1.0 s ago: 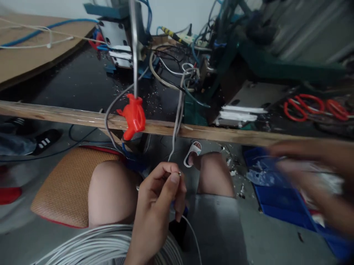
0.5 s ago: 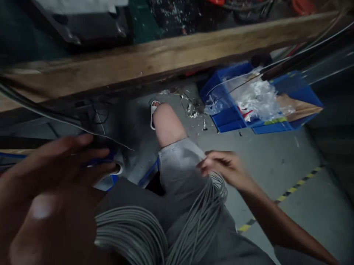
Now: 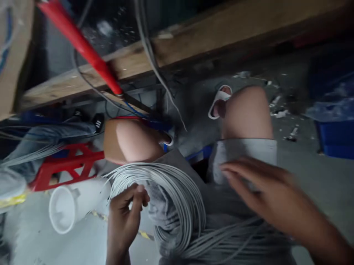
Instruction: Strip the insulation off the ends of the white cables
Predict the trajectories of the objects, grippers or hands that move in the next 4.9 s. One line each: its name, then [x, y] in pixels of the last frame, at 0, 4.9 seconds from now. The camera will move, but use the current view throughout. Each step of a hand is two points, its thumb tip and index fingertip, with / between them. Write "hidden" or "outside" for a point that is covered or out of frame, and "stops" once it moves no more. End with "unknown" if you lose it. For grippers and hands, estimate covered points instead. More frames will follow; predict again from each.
right hand: [228, 173]/[221, 172] [188, 134]/[184, 147]

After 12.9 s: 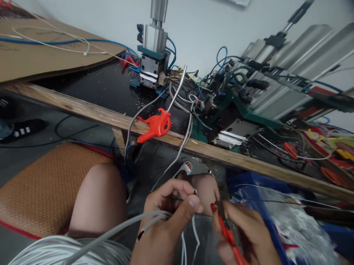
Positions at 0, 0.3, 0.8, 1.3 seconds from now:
red-handled scissors: [224, 227] [213, 225] [214, 221] [214, 214]
right hand: [220, 237]/[225, 237] [199, 223]/[214, 239] [202, 218]/[219, 235] [202, 210]/[219, 223]

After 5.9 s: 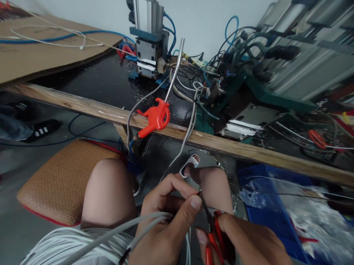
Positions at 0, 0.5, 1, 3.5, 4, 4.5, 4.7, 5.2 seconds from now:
white cables being stripped: [160, 216] [161, 218] [161, 219] [156, 194] [155, 184] [194, 229] [199, 229] [212, 189]
red-handled scissors: hidden hidden [219, 228] [283, 135] stops
left hand: [204, 193]/[197, 207] [204, 195]/[200, 205] [203, 192]/[201, 202] [198, 174]/[191, 184] [185, 164]/[187, 169] [172, 129]/[177, 151] [138, 111]/[148, 125] [203, 181]/[198, 186]

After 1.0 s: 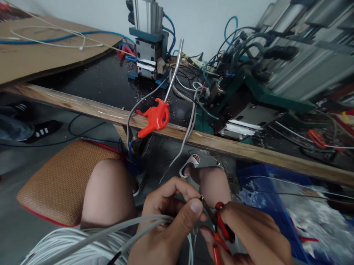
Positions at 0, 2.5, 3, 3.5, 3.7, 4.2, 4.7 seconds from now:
white cables being stripped: [160, 219] [156, 195] [155, 184] [193, 229] [198, 229] [212, 189] [203, 196]
red-handled scissors: [219, 228] [283, 135] stops
left hand: [202, 192]/[200, 202] [197, 174]/[190, 184] [184, 164]/[187, 169] [171, 129]/[176, 151] [137, 111]/[148, 125] [202, 181]/[198, 186] [200, 189]/[200, 196]
right hand: [212, 217]/[221, 238] [206, 205]/[200, 199] unknown

